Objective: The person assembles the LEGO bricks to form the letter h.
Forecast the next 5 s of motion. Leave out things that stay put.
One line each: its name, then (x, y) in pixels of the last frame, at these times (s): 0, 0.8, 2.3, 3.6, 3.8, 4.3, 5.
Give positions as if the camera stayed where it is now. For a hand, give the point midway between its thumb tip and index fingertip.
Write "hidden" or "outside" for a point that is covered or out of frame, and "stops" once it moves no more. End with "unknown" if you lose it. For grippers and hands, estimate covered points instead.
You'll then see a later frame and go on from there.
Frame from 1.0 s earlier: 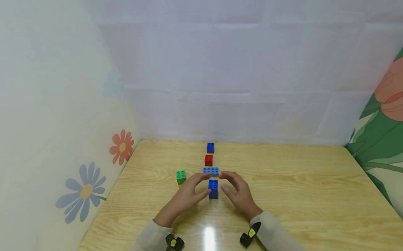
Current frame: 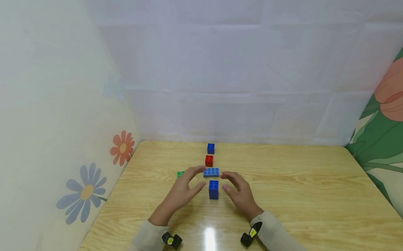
green and yellow brick stack: (180, 174) (180, 174) (183, 180) (191, 187) stops
left hand: (192, 173) (179, 167) (171, 178) (179, 187) stops
right hand: (211, 177) (211, 178) (211, 178) (210, 175) (210, 174) (209, 169) (206, 169)

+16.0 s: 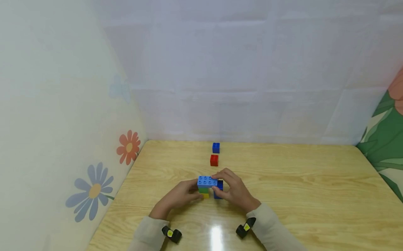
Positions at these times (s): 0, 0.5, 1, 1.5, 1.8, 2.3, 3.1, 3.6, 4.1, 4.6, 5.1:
right hand: (199, 182) (199, 182) (199, 181) (199, 182) (199, 182) (198, 182) (198, 183) (198, 182) (198, 182) (200, 179) (210, 169)

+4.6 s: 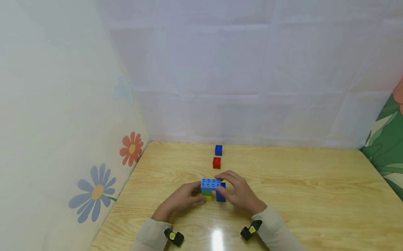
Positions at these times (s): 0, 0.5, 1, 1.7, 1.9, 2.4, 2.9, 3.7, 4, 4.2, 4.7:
right hand: (203, 181) (213, 171) (213, 171) (215, 169) (215, 169) (214, 167) (212, 165) (209, 162) (209, 162) stops

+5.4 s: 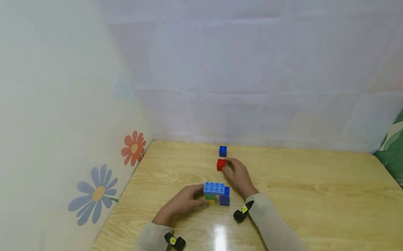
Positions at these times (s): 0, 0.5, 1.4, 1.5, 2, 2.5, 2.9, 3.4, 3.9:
red square brick: (221, 165) (224, 165) (231, 167) (230, 167) (228, 165) (226, 165) (221, 168) (215, 172) (210, 177)
right hand: (210, 162) (213, 164) (219, 164) (219, 164) (216, 164) (215, 165) (211, 168) (205, 172) (201, 176)

